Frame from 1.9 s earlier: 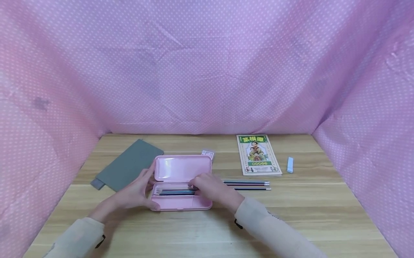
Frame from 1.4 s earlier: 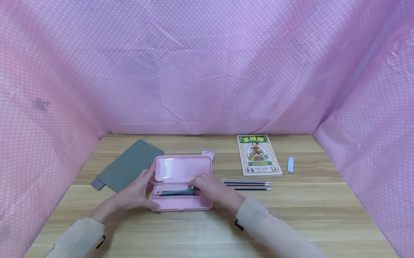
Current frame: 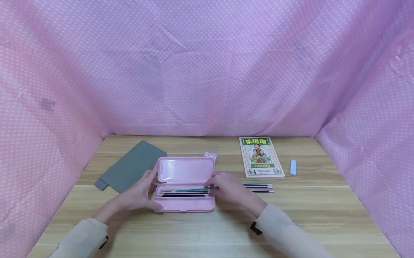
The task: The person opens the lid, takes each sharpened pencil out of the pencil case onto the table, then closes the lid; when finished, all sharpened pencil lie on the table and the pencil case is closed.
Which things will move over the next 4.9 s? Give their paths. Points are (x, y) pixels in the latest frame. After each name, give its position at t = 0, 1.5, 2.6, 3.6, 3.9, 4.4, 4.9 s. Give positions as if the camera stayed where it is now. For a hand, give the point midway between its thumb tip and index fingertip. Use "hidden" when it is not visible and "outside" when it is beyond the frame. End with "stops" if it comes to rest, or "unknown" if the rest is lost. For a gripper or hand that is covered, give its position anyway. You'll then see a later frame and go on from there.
teal striped pencil: (191, 190) (246, 192) stops
right hand: (206, 192) (256, 197) (257, 196) (231, 181) (212, 183) (197, 187) (194, 188)

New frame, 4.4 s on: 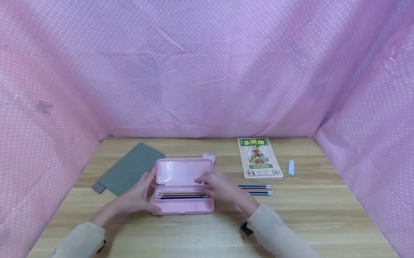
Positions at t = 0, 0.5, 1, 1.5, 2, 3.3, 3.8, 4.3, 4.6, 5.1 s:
yellow pencil: (184, 193) (184, 193) (184, 193) (184, 193) (183, 193) (181, 198) (181, 198) (181, 197) (183, 192) (197, 187)
right hand: (195, 188) (193, 190) (194, 194) (193, 194) (192, 194) (191, 196) (191, 197) (191, 197) (194, 194) (212, 188)

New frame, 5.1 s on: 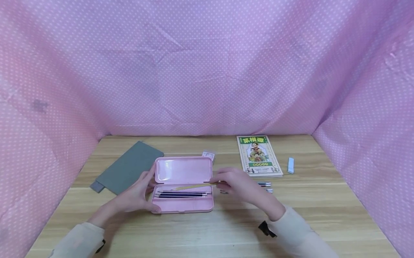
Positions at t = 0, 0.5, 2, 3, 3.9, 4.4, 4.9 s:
yellow pencil: (197, 186) (241, 192) (247, 194) (247, 194) hidden hidden (248, 195)
right hand: (212, 187) (243, 194) (257, 198) (255, 194) (214, 182) (198, 186) (189, 193)

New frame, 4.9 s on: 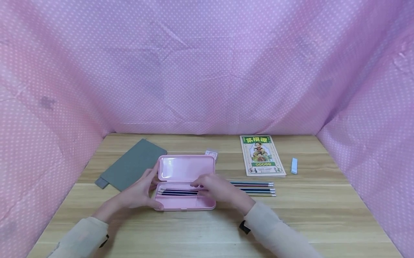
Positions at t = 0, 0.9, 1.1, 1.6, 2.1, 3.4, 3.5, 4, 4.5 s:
red striped pencil: (186, 191) (186, 191) (186, 191) (185, 191) (185, 191) (198, 177) (204, 174) (246, 182) (257, 194)
right hand: (191, 191) (193, 192) (192, 193) (192, 192) (192, 193) (208, 182) (214, 180) (254, 188) (268, 201)

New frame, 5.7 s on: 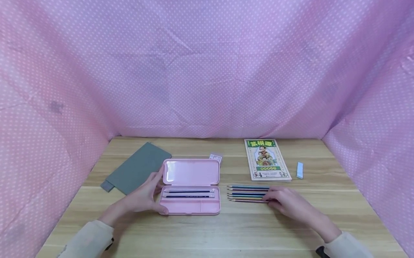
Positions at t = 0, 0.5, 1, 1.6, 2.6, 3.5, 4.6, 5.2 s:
right hand: (266, 205) (264, 204) (251, 191) (210, 186) (193, 196) stops

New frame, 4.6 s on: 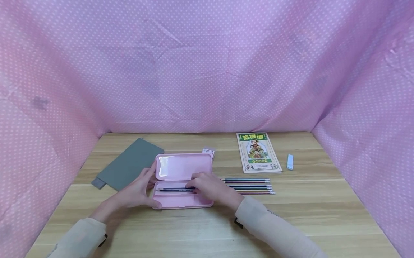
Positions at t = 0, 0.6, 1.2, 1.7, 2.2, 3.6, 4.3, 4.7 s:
dark blue striped pencil: (183, 188) (183, 187) (183, 185) (192, 181) (218, 184) (258, 196) (255, 197) (253, 197)
right hand: (187, 192) (188, 192) (188, 191) (199, 186) (227, 188) (267, 200) (264, 200) (259, 200)

